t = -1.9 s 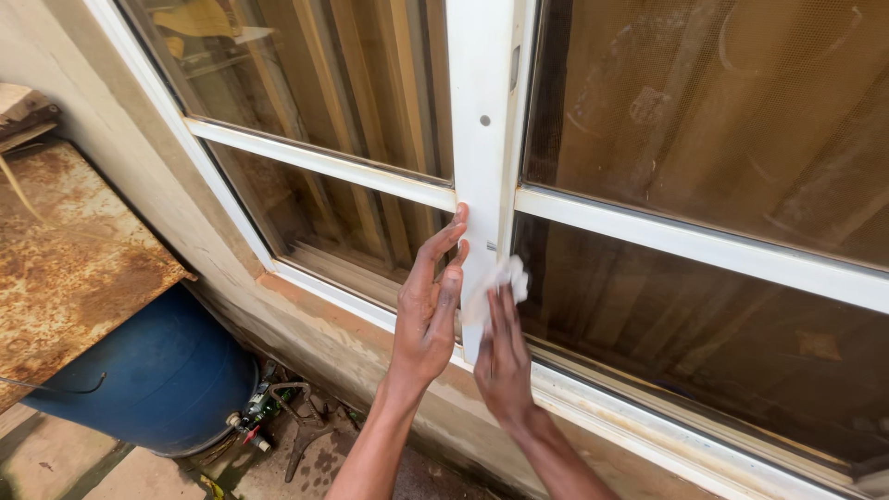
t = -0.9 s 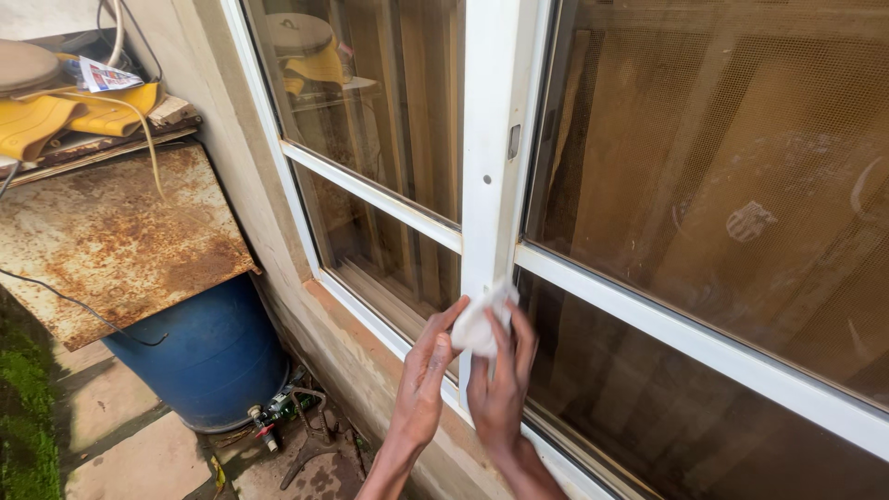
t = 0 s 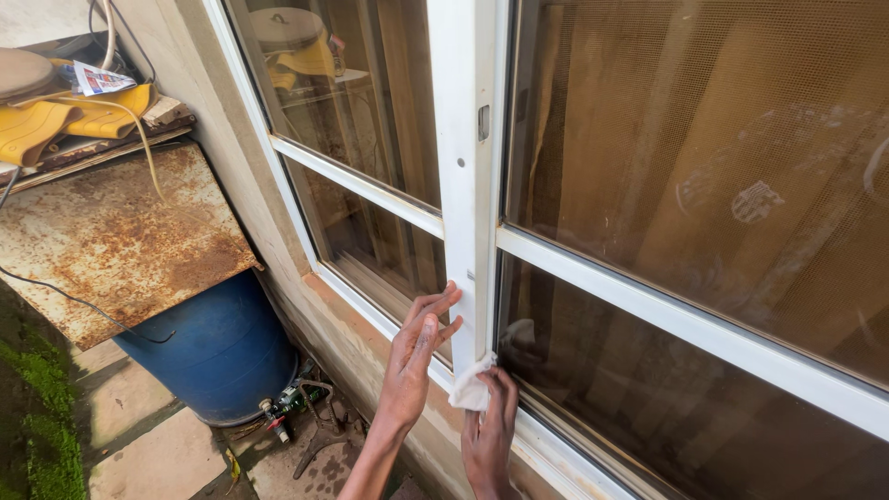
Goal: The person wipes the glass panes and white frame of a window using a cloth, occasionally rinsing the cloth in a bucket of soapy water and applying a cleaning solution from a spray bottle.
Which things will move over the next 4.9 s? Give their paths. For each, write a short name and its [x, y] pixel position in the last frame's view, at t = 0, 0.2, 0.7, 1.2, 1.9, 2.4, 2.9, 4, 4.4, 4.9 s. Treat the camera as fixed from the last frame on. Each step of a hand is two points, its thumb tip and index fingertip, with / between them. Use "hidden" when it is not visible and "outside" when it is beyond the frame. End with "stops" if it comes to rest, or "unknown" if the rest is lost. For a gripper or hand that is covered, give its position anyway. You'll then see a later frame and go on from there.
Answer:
white cloth: [472, 385] [473, 370] [469, 404] [479, 311] outside outside outside hidden hidden hidden
left hand: [431, 313]/[463, 295] [433, 316]/[462, 295] [435, 321]/[462, 296] [432, 323]/[461, 300] [418, 108]/[393, 31] outside outside outside outside outside
right hand: [473, 398]/[480, 367] [481, 390]/[480, 356] [473, 415]/[476, 387] [482, 348]/[484, 312] outside outside outside unknown

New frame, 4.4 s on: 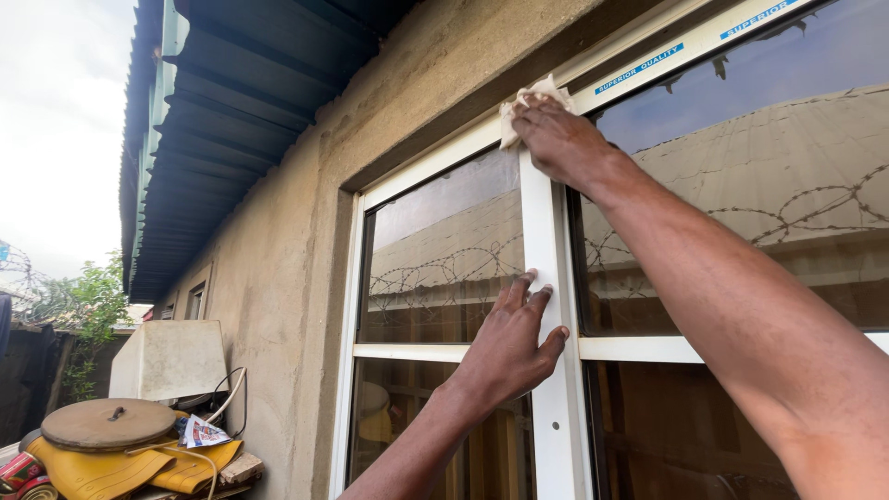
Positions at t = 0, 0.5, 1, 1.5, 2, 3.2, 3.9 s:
white cloth: [533, 108] [537, 122] [541, 151] [539, 149] [563, 368] [556, 371] [570, 458]
left hand: [558, 332]/[540, 293] [556, 338]/[542, 298] [564, 376]/[544, 333] [558, 396]/[546, 351] [508, 422]/[520, 388] outside outside
right hand: [551, 131]/[516, 118] [554, 148]/[520, 129] [557, 170]/[522, 155] [553, 174]/[523, 150] [595, 409]/[539, 366] [584, 419]/[539, 380] outside/[554, 472]

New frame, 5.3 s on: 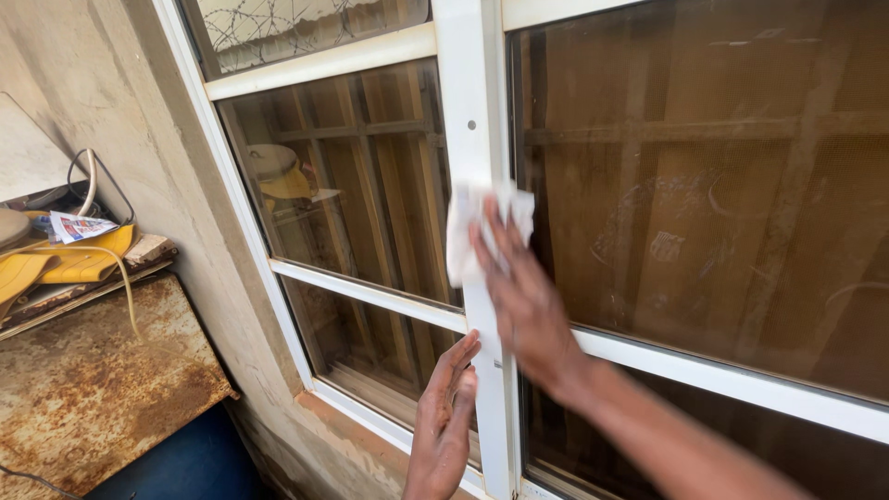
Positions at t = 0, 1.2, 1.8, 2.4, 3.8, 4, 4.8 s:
white cloth: [486, 226] [494, 403] [497, 487] [504, 477] outside outside [507, 480]
left hand: [471, 371]/[473, 337] [439, 438]/[458, 413] [447, 480]/[466, 468] [486, 498]/[474, 462] outside outside [490, 472]/[485, 449]
right hand: [509, 280]/[471, 234] [499, 443]/[481, 404] outside/[494, 480] [523, 485]/[510, 458] outside outside [507, 491]/[505, 495]

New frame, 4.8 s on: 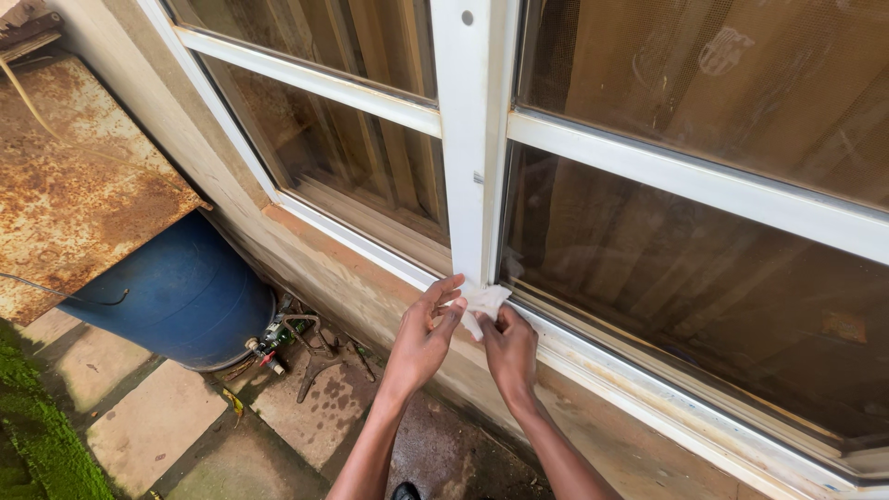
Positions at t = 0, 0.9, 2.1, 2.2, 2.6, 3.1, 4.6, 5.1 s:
white cloth: [481, 304] [470, 252] [493, 155] [584, 185] [839, 266] outside outside outside
left hand: [462, 300]/[459, 276] [450, 300]/[437, 263] [456, 289]/[455, 235] [453, 293]/[459, 238] [484, 299]/[489, 251] [600, 229]/[603, 174] outside outside
right hand: [479, 314]/[477, 317] [480, 268]/[489, 239] [506, 191]/[513, 152] [603, 218]/[617, 182] [861, 281]/outside outside outside outside

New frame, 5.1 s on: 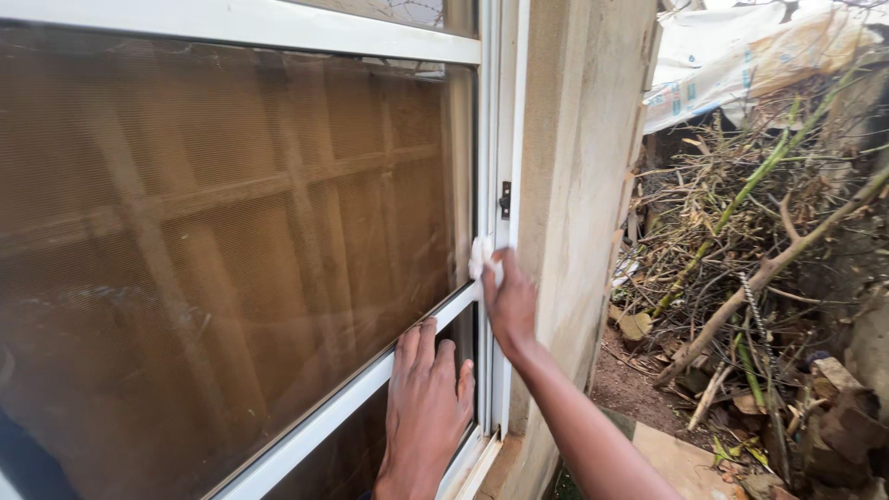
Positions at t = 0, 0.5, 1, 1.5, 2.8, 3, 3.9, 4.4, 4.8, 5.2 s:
white cloth: [483, 260] [497, 120] [483, 307] [488, 278] [504, 134] [510, 129] [508, 154] [509, 142] [550, 95] [521, 148]
right hand: [488, 266]/[495, 258] [502, 120]/[510, 116] [487, 307]/[490, 295] [485, 276]/[493, 273] [524, 146]/[517, 135] [513, 157]/[512, 149] [519, 171]/[514, 160] [506, 154]/[511, 150] [549, 98]/[553, 86] [517, 156]/[534, 141]

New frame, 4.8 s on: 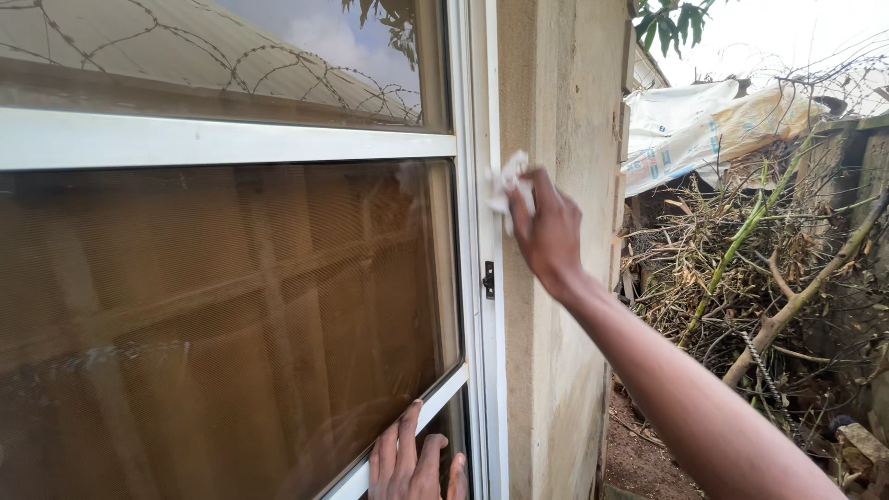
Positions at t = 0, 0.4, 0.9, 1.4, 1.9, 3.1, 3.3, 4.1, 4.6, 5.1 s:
white cloth: [510, 189] [490, 233] [488, 347] [482, 343] outside outside outside outside outside outside
left hand: [454, 457]/[442, 445] [452, 456]/[439, 443] [453, 458]/[437, 447] [455, 465]/[438, 455] [463, 464]/[447, 457] outside outside outside outside outside
right hand: [508, 191]/[512, 181] [487, 240]/[501, 227] [487, 350]/[499, 341] [478, 356]/[493, 347] outside outside outside outside outside outside

